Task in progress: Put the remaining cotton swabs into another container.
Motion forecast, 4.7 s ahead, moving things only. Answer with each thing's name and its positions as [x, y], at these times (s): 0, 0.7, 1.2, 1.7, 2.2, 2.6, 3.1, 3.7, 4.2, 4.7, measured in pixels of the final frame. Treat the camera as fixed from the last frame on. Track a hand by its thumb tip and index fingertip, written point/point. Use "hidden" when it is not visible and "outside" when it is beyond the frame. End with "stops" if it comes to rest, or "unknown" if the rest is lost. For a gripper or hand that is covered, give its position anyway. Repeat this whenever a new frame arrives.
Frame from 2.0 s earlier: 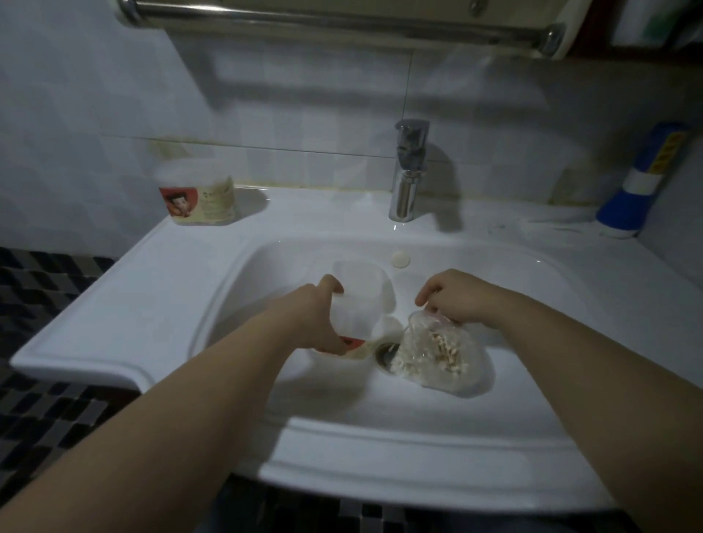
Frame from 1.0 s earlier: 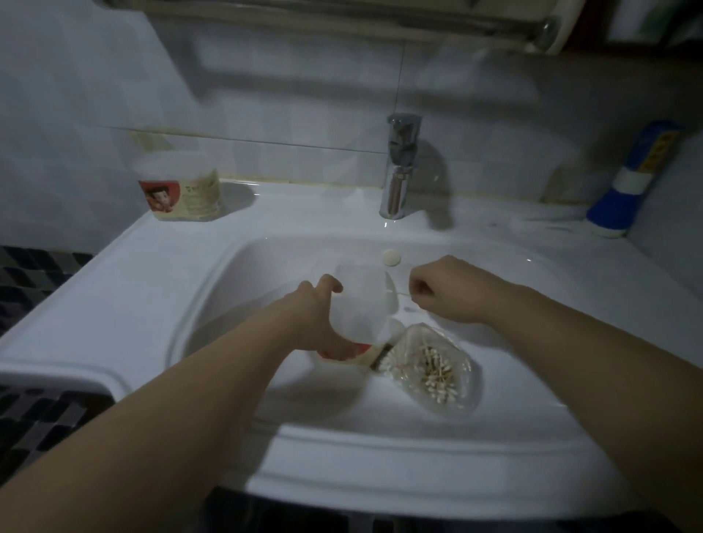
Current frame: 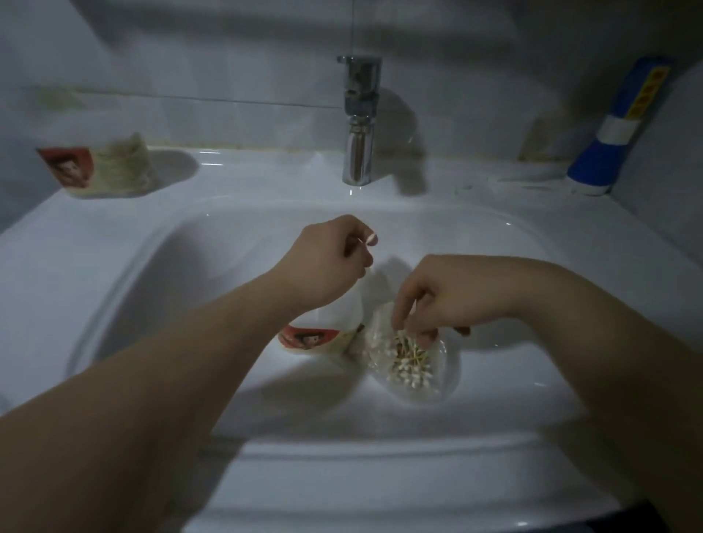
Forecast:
clear plastic bag of cotton swabs: [409, 355] [382, 330] [394, 302] [399, 320] [400, 320] [400, 320] [402, 326] [399, 318] stops
bunch of cotton swabs: [370, 238] [386, 272] [383, 260] [385, 258] [389, 266] [386, 279] [361, 238] [376, 248] [381, 255] [376, 241]
left hand: [354, 244]/[373, 243] [383, 270]/[383, 283] [380, 259]/[382, 263] [385, 253]/[388, 265] [390, 248]/[388, 255] [390, 258]/[407, 268] [362, 241]/[375, 240] [380, 252]/[387, 262] [387, 254]/[408, 262] [377, 254]/[394, 259]
right hand: [406, 327]/[400, 332] [400, 310]/[398, 317] [391, 280]/[387, 272] [397, 286]/[392, 286] [396, 245]/[398, 234] [389, 243]/[388, 232] [407, 308]/[391, 312] [405, 275]/[401, 284] [396, 251]/[393, 254] [401, 221]/[399, 231]

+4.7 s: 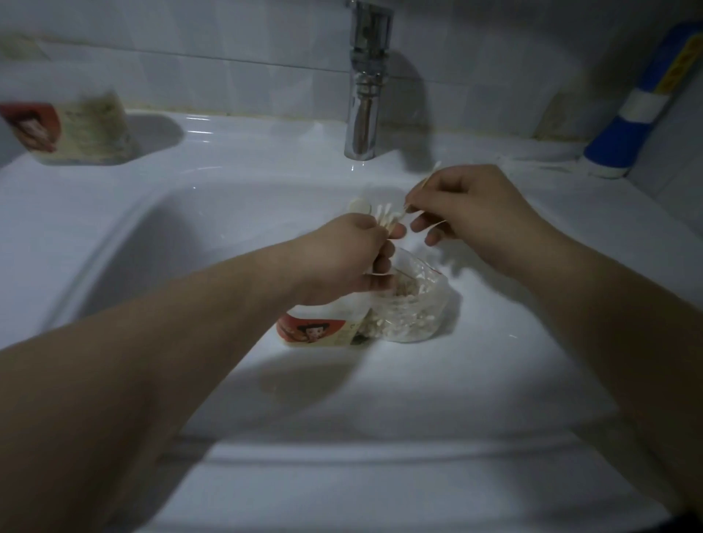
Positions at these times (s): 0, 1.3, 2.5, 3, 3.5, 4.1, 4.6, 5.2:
clear plastic bag of cotton swabs: [409, 303] [405, 317] [410, 308] [410, 308] [410, 308] [409, 308] [404, 314] [412, 299]
bunch of cotton swabs: [382, 220] [385, 229] [385, 223] [385, 208] [376, 223] [362, 214] [379, 228] [373, 232]
left hand: [384, 235]/[402, 240] [389, 233]/[401, 252] [388, 205]/[398, 243] [408, 204]/[412, 230] [400, 221]/[411, 238] [382, 211]/[381, 233] [404, 221]/[403, 254] [385, 230]/[382, 258]
right hand: [411, 198]/[409, 209] [404, 285]/[415, 293] [396, 209]/[394, 190] [400, 233]/[373, 177] [366, 293]/[356, 184] [423, 283]/[409, 288] [417, 289]/[427, 295] [418, 268]/[423, 276]

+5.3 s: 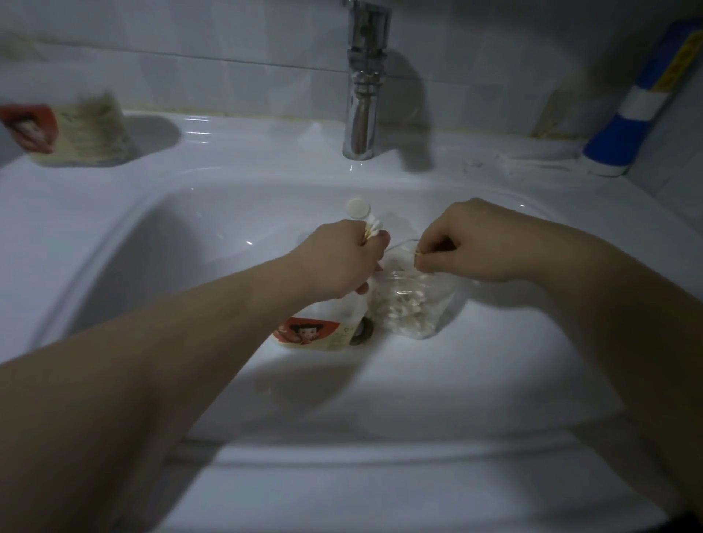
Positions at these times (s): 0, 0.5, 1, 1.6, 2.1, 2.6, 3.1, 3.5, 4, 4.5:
clear plastic bag of cotton swabs: [412, 297] [407, 301] [407, 303] [407, 303] [407, 303] [404, 311] [405, 314] [403, 321] [399, 326] [407, 310]
bunch of cotton swabs: [372, 231] [365, 209] [378, 222] [366, 206] [353, 203] [360, 200] [373, 214] [375, 216] [372, 226] [368, 227]
left hand: [383, 228]/[376, 256] [384, 200]/[397, 228] [405, 234]/[412, 243] [384, 205]/[394, 226] [384, 197]/[401, 212] [388, 190]/[374, 222] [398, 207]/[393, 245] [398, 214]/[399, 253] [387, 227]/[384, 258] [382, 226]/[382, 254]
right hand: [415, 259]/[425, 268] [402, 241]/[415, 255] [404, 212]/[398, 223] [411, 190]/[397, 206] [378, 223]/[385, 141] [408, 286]/[416, 299] [395, 287]/[407, 288] [399, 298]/[403, 295] [380, 309]/[392, 313] [394, 255]/[386, 255]

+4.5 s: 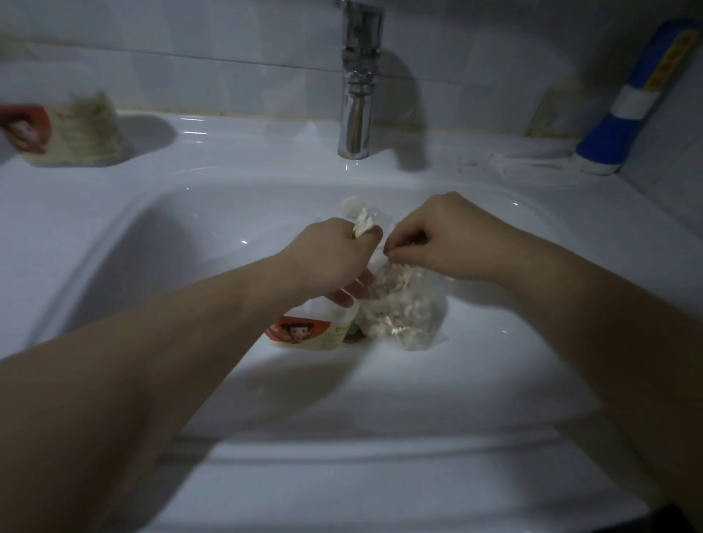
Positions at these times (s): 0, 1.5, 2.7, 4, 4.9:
bunch of cotton swabs: [364, 225] [361, 206] [362, 220] [359, 213] [382, 220]
left hand: [377, 224]/[377, 252] [385, 197]/[395, 224] [385, 222]/[383, 244] [381, 209]/[367, 242] [393, 236]/[394, 221]
right hand: [389, 253]/[381, 254] [389, 203]/[386, 204] [381, 209]/[360, 196] [401, 240]/[403, 240] [401, 217]/[403, 208]

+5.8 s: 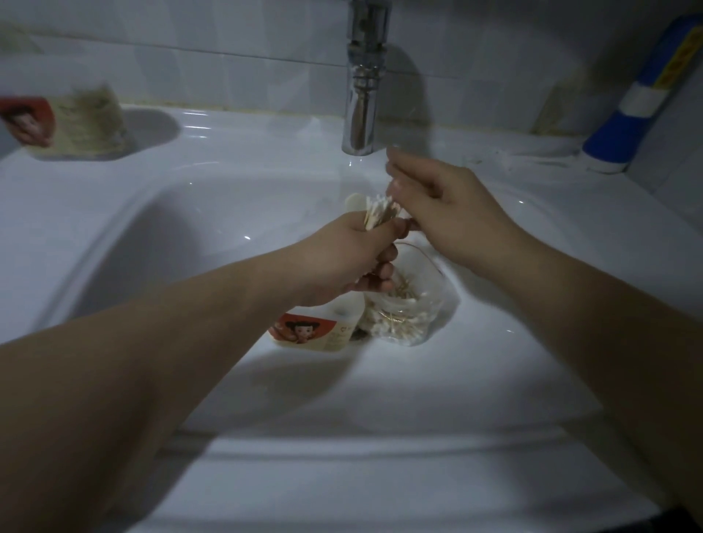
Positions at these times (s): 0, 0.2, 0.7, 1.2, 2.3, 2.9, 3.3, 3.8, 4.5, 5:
clear plastic bag of cotton swabs: [403, 300] [403, 300] [401, 317] [401, 320] [408, 309] stops
bunch of cotton swabs: [379, 214] [367, 219] [369, 214] [375, 232] [375, 223] [344, 210] [344, 206] [339, 196] [333, 190] [335, 177]
left hand: [403, 219]/[409, 237] [394, 217]/[397, 243] [394, 212]/[388, 238] [393, 236]/[392, 257] [398, 249]/[396, 245] [391, 227]/[364, 211] [388, 221]/[362, 211] [367, 197]/[366, 204] [360, 170]/[381, 194] [360, 175]/[373, 198]
right hand: [391, 179]/[378, 163] [375, 207]/[352, 203] [391, 298]/[405, 301] [398, 288]/[408, 292] [411, 219]/[408, 213] [400, 240]/[402, 237] [397, 245]/[404, 235] [405, 217]/[415, 206] [385, 232]/[395, 218] [394, 261]/[399, 252]

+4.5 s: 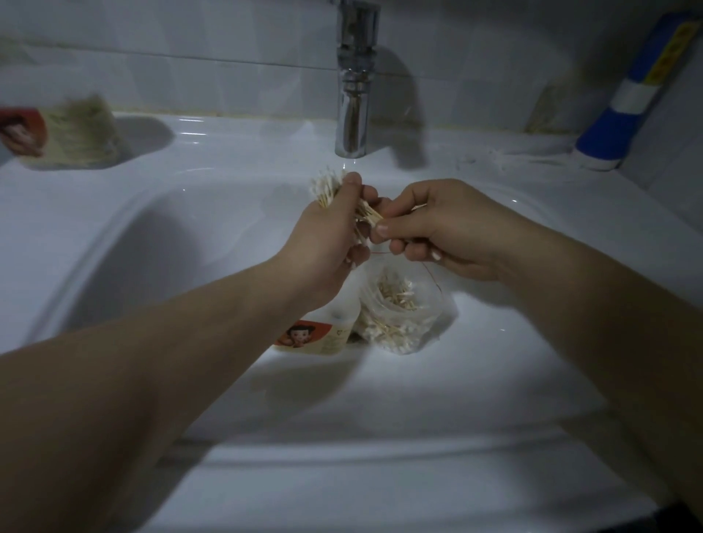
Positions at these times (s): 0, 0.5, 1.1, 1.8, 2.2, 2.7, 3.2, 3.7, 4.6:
clear plastic bag of cotton swabs: [399, 307] [399, 307] [399, 307] [399, 307] [399, 307] [399, 307] [397, 320] [397, 321] [401, 308]
bunch of cotton swabs: [326, 193] [328, 180] [353, 211] [356, 216] [361, 229] [365, 234] [340, 217] [356, 225] [368, 225]
left hand: [352, 173]/[374, 196] [353, 177]/[366, 200] [383, 202]/[393, 245] [399, 228]/[395, 239] [392, 230]/[407, 240] [389, 236]/[408, 243] [368, 218]/[369, 222] [382, 240]/[380, 245] [398, 240]/[412, 241]
right hand: [379, 234]/[388, 220] [388, 263]/[393, 254] [408, 212]/[391, 205] [351, 244]/[343, 217] [350, 295]/[348, 169] [346, 287]/[338, 194] [392, 287]/[385, 292] [392, 290]/[395, 296] [399, 237]/[390, 231]

